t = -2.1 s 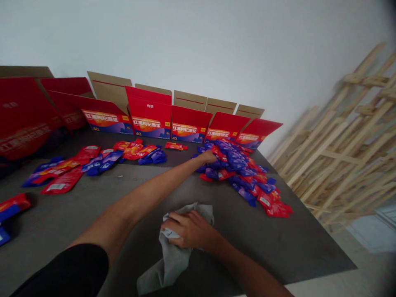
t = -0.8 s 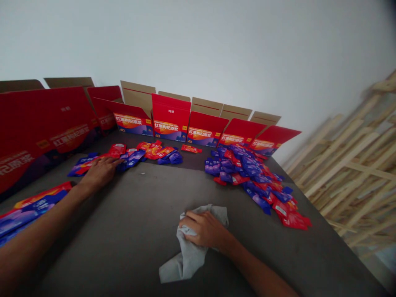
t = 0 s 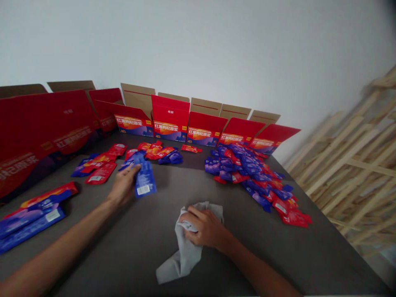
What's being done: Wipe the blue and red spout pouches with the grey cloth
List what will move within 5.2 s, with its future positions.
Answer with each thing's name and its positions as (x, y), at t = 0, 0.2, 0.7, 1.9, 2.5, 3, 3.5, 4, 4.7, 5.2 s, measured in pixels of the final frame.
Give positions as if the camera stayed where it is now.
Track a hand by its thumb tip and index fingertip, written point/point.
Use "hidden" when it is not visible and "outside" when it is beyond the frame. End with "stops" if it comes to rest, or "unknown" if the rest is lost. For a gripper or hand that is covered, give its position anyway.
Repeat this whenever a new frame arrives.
grey cloth: (187, 251) (185, 249) (191, 245) (193, 241) (192, 251) (194, 250) (191, 243) (191, 253) (191, 251) (188, 252)
blue spout pouch: (144, 179) (175, 200) (182, 219) (181, 220) (183, 217) (183, 217) (186, 209) (186, 211) (182, 212) (171, 214)
left hand: (142, 168)/(144, 169) (175, 188)/(175, 189) (187, 200)/(192, 202) (188, 202)/(191, 209) (187, 200)/(188, 210) (188, 202)/(188, 213) (188, 204)/(192, 213) (188, 203)/(191, 212) (186, 197)/(187, 199) (176, 190)/(188, 194)
right hand: (185, 231)/(180, 222) (185, 229)/(180, 220) (190, 220)/(187, 211) (195, 214)/(191, 206) (188, 227)/(185, 216) (189, 229)/(185, 219) (192, 218)/(189, 209) (187, 232)/(183, 222) (187, 232)/(184, 221) (185, 234)/(180, 222)

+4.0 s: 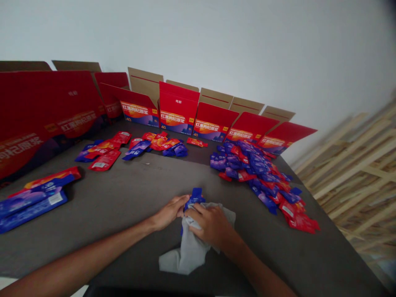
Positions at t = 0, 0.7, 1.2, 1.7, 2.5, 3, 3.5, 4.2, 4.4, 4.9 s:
grey cloth: (192, 247) (192, 246) (189, 246) (192, 244) (193, 237) (193, 245) (195, 252) (194, 255) (194, 245) (191, 257)
blue spout pouch: (191, 206) (187, 207) (176, 208) (181, 212) (182, 216) (181, 215) (181, 214) (181, 214) (181, 217) (183, 214)
left hand: (192, 198)/(194, 207) (190, 191)/(191, 194) (180, 183)/(192, 189) (188, 194)/(198, 196) (190, 195)/(192, 206) (190, 192)/(196, 203) (190, 192)/(198, 200) (190, 192)/(199, 199) (189, 193)/(197, 208) (183, 190)/(201, 199)
right hand: (189, 226)/(186, 216) (189, 226)/(187, 215) (187, 228)/(183, 216) (190, 220)/(186, 210) (196, 209)/(193, 201) (191, 221)/(188, 211) (188, 235)/(184, 223) (188, 236)/(184, 224) (192, 218)/(189, 209) (183, 240)/(180, 227)

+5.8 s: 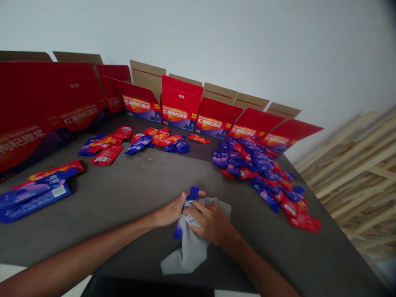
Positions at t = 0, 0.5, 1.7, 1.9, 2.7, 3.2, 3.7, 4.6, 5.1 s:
grey cloth: (192, 247) (194, 253) (194, 243) (195, 245) (198, 245) (197, 246) (194, 245) (195, 235) (199, 244)
blue spout pouch: (184, 213) (186, 204) (231, 144) hidden hidden hidden hidden hidden hidden
blue spout pouch: (139, 145) (139, 145) (139, 145) (139, 145) (140, 144) (137, 143) (168, 170) (186, 201) (187, 211)
left hand: (188, 192)/(204, 196) (193, 190)/(197, 186) (246, 150)/(243, 149) (230, 153)/(229, 153) (138, 155)/(135, 145) (129, 146)/(130, 145) (163, 158)/(161, 155) (192, 185)/(193, 185) (196, 192)/(193, 202)
right hand: (187, 224)/(185, 213) (186, 237)/(182, 224) (182, 235)/(180, 218) (184, 234)/(181, 219) (188, 232)/(184, 220) (187, 231)/(184, 220) (187, 225)/(184, 215) (194, 207)/(192, 200) (191, 221)/(188, 213)

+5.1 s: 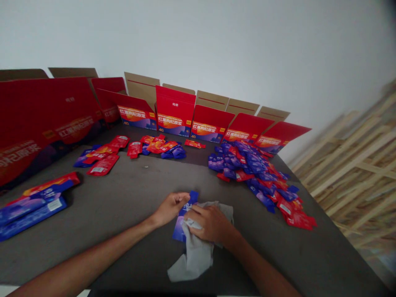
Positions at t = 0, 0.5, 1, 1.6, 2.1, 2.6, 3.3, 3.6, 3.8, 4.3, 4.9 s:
grey cloth: (198, 250) (197, 241) (195, 250) (198, 248) (191, 237) (190, 237) (192, 244) (194, 237) (196, 246) (194, 238) (191, 245)
blue spout pouch: (184, 217) (186, 225) (187, 221) (186, 225) (184, 212) (179, 218) stops
left hand: (193, 198)/(190, 208) (193, 204)/(199, 211) (192, 204)/(199, 207) (194, 206)/(199, 209) (186, 192)/(188, 195) (190, 198)/(196, 201) (191, 198)/(198, 208) (190, 198)/(190, 216) (188, 195)/(197, 207) (184, 195)/(195, 209) (184, 195)/(197, 195)
right hand: (190, 227)/(186, 219) (196, 213)/(192, 204) (190, 226)/(186, 214) (192, 225)/(187, 214) (194, 215)/(191, 206) (194, 215)/(189, 208) (188, 225)/(185, 215) (197, 208)/(193, 201) (190, 226)/(187, 217) (194, 212)/(192, 204) (189, 218)/(186, 208)

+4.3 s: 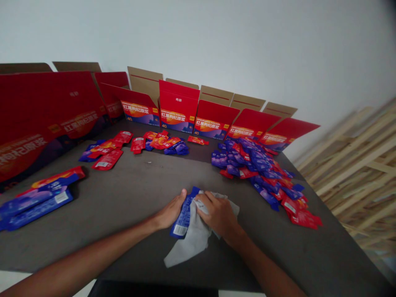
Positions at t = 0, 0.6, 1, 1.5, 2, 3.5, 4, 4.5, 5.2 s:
grey cloth: (197, 233) (194, 240) (192, 251) (193, 236) (191, 244) (193, 248) (193, 242) (194, 245) (197, 247)
blue spout pouch: (184, 215) (184, 215) (187, 209) (184, 219) (184, 217) (215, 162) (228, 147) hidden hidden
red spout pouch: (108, 160) (108, 160) (108, 160) (108, 160) (108, 160) (108, 160) (108, 160) (108, 160) (113, 153)
left hand: (188, 191)/(198, 205) (187, 191)/(200, 192) (187, 192)/(200, 190) (190, 195)/(203, 194) (190, 194)/(203, 196) (216, 161)/(216, 157) (241, 142)/(238, 143) (234, 147)/(235, 148) (129, 161)/(121, 153)
right hand: (197, 208)/(195, 200) (192, 213)/(189, 203) (184, 235)/(181, 222) (193, 210)/(191, 202) (189, 220)/(187, 210) (183, 233)/(181, 219) (182, 233)/(179, 218) (183, 233)/(180, 218) (187, 231)/(183, 220)

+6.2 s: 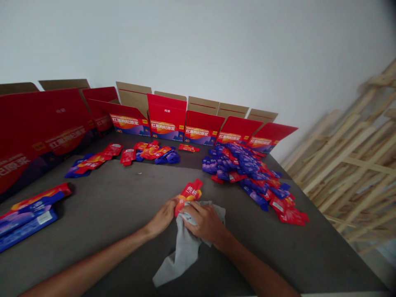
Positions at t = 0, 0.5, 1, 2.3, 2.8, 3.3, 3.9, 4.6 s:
grey cloth: (187, 246) (192, 230) (193, 225) (190, 241) (193, 227) (193, 226) (191, 234) (190, 236)
red spout pouch: (189, 196) (188, 200) (188, 204) (191, 196) hidden hidden (192, 199) (191, 198)
left hand: (179, 202)/(184, 204) (183, 202)/(193, 200) (185, 205)/(195, 199) (184, 206)/(189, 191) unknown
right hand: (185, 220)/(182, 212) (194, 209)/(192, 202) (200, 201)/(197, 196) (188, 220)/(185, 212) (199, 203)/(197, 199) (201, 200)/(199, 196) (193, 211)/(190, 206) (191, 213)/(188, 208)

